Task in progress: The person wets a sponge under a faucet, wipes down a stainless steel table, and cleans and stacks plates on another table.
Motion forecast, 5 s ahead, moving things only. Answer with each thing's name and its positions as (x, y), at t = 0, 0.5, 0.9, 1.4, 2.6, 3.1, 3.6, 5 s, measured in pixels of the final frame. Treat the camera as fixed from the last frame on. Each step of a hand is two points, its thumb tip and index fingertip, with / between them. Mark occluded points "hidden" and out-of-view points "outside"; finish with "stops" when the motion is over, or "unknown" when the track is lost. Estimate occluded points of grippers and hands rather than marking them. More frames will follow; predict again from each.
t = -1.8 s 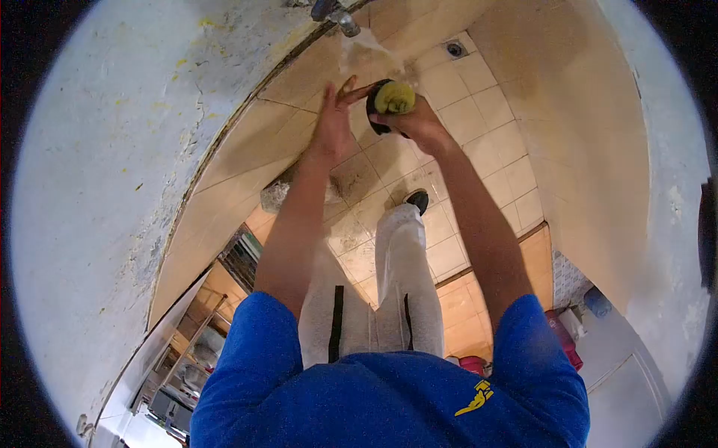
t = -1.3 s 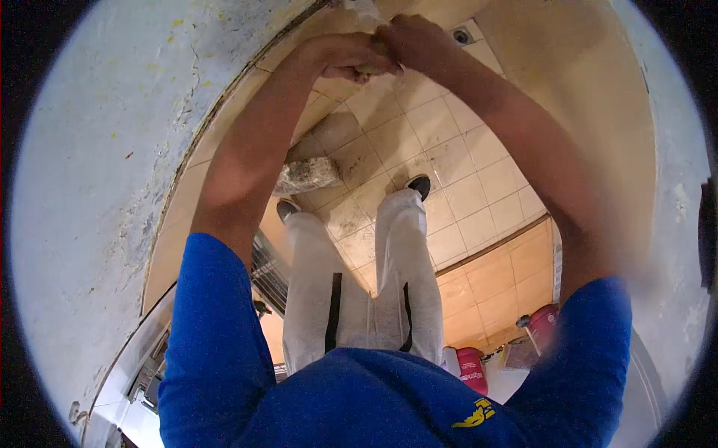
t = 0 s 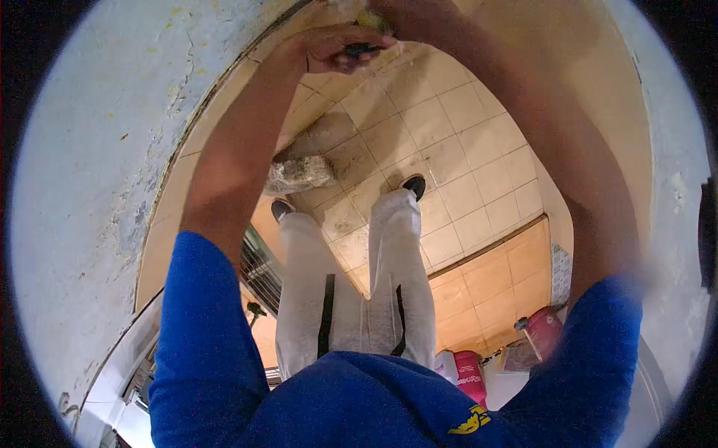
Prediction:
yellow and black sponge cloth: (366, 31) (369, 27) (450, 86) (553, 209) (618, 133) (659, 142) (481, 147) (360, 390)
left hand: (384, 42)/(384, 57) (358, 31)/(349, 21) outside outside (615, 120)/(621, 117) (653, 148)/(659, 126) (468, 171)/(456, 153) (361, 397)/(358, 382)
right hand: (394, 21)/(395, 13) (372, 44)/(373, 38) (440, 104)/(446, 82) (544, 220)/(545, 215) (609, 148)/(616, 156) (616, 212)/(611, 205) (348, 380)/(342, 378) (419, 425)/(420, 421)

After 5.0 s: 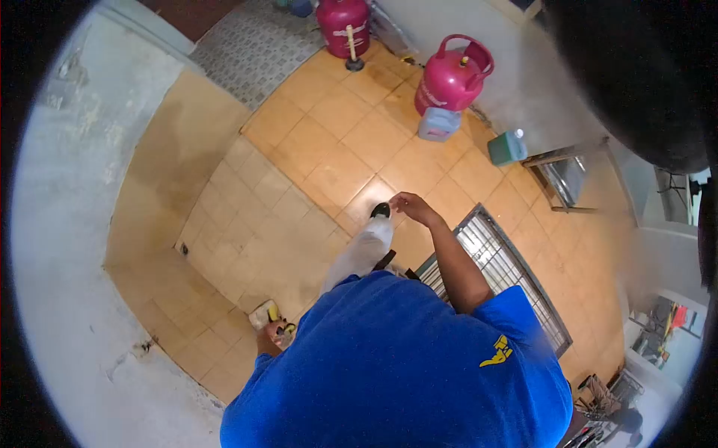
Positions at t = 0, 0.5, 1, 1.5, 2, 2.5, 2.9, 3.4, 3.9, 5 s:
yellow and black sponge cloth: (278, 323) (296, 200) (441, 166) (551, 207) (594, 223) (635, 236) (642, 251) (660, 175) (641, 162) (649, 252)
left hand: (284, 322)/(280, 322) (307, 206)/(302, 216) (462, 174)/(442, 177) (559, 222)/(543, 206) (593, 230)/(585, 215) (639, 241)/(634, 235) (638, 258)/(634, 255) (598, 280)/(594, 278) (617, 295)/(616, 295) (626, 300)/(626, 298)
right hand: (394, 203)/(390, 202) (514, 211)/(510, 217) (542, 165)/(538, 167) (564, 210)/(547, 198) (606, 235)/(593, 226) (637, 247)/(630, 236) (646, 251)/(639, 245) (663, 173)/(660, 167) (640, 166)/(640, 161) (647, 243)/(644, 243)

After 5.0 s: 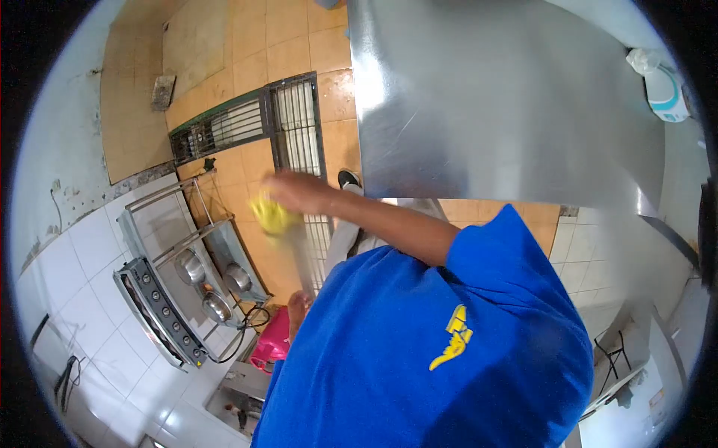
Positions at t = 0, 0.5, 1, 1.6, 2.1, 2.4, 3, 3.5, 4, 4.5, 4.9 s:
yellow and black sponge cloth: (273, 214) (497, 64) (480, 78) (390, 68) (294, 136) (400, 90) (282, 137) (610, 101) (413, 52) (296, 164) (591, 131)
left hand: (300, 294)/(304, 292) (308, 312)/(309, 310) (286, 293)/(288, 291) (251, 247)/(253, 247) (322, 296)/(325, 294) (339, 301)/(342, 299) (329, 248)/(332, 243) (311, 292)/(314, 288) (245, 235)/(247, 228) (258, 259)/(263, 255) (262, 266)/(266, 263)
right hand: (282, 194)/(280, 186) (468, 86)/(467, 86) (504, 97)/(498, 98) (408, 70)/(409, 67) (301, 145)/(298, 138) (413, 104)/(401, 78) (271, 132)/(266, 130) (559, 73)/(566, 73) (441, 59)/(442, 57) (274, 123)/(278, 123) (550, 99)/(550, 101)

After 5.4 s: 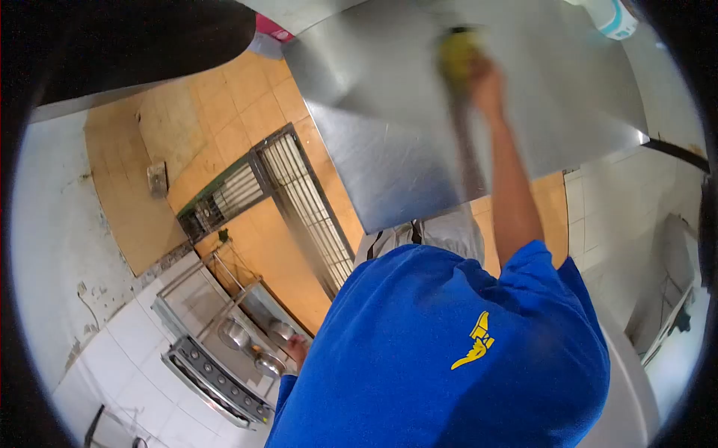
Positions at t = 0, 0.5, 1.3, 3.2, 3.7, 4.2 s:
yellow and black sponge cloth: (458, 58) (373, 302) (275, 311) hidden hidden (349, 187)
left hand: (292, 334)/(290, 330) (349, 304)/(337, 302) (290, 272)/(280, 270) (252, 273)/(248, 272) (254, 249)/(251, 254) (337, 208)/(334, 207)
right hand: (461, 73)/(463, 67) (344, 291)/(343, 286) (551, 130)/(546, 124) (611, 182)/(601, 173) (592, 179)/(579, 170) (588, 112)/(577, 104)

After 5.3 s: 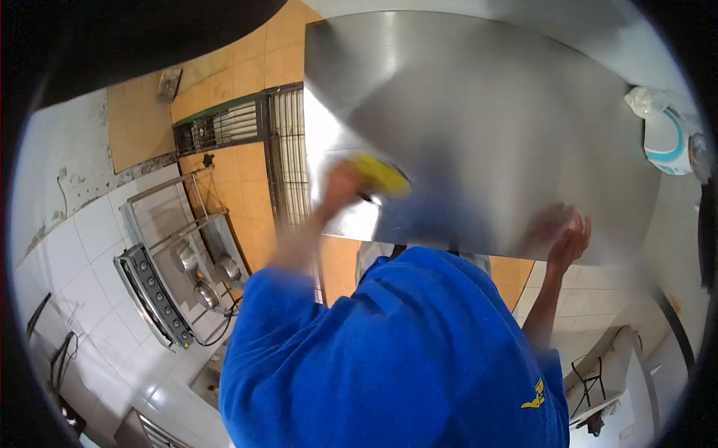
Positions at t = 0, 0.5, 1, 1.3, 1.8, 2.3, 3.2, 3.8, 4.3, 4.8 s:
yellow and black sponge cloth: (379, 176) (413, 175) (430, 182) (267, 66) (274, 43) (363, 70) hidden hidden (443, 207) (596, 198)
left hand: (353, 181)/(347, 177) (381, 177)/(383, 171) (398, 183)/(397, 175) (285, 59)/(284, 62) (287, 56)/(280, 57) (398, 57)/(393, 56) (342, 253)/(332, 252) (368, 268)/(356, 267) (457, 228)/(447, 222) (587, 233)/(588, 224)
right hand: (572, 225)/(577, 214) (566, 292)/(568, 290) (533, 278)/(532, 277) (541, 274)/(537, 270) (525, 278)/(519, 275) (534, 280)/(530, 278) (579, 288)/(572, 285) (586, 283)/(579, 281) (597, 279)/(589, 276) (591, 296)/(585, 293)

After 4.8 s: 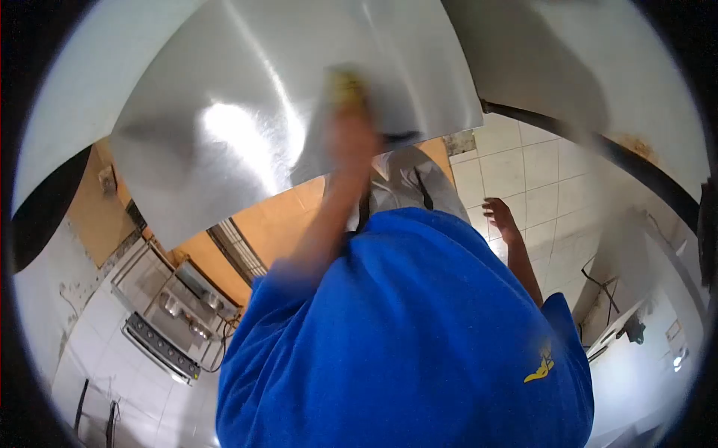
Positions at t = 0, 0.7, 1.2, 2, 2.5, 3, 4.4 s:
yellow and black sponge cloth: (348, 90) (372, 54) (265, 17) outside (185, 17) (356, 61) (344, 8)
left hand: (369, 135)/(361, 125) (385, 100)/(375, 88) (304, 41)/(295, 29) (312, 12)/outside (209, 16)/(204, 14) (332, 65)/(329, 51) (372, 10)/(361, 13)
right hand: (490, 203)/(484, 202) (464, 228)/(459, 229) (473, 220)/(467, 221) (517, 37)/(507, 26) outside outside outside

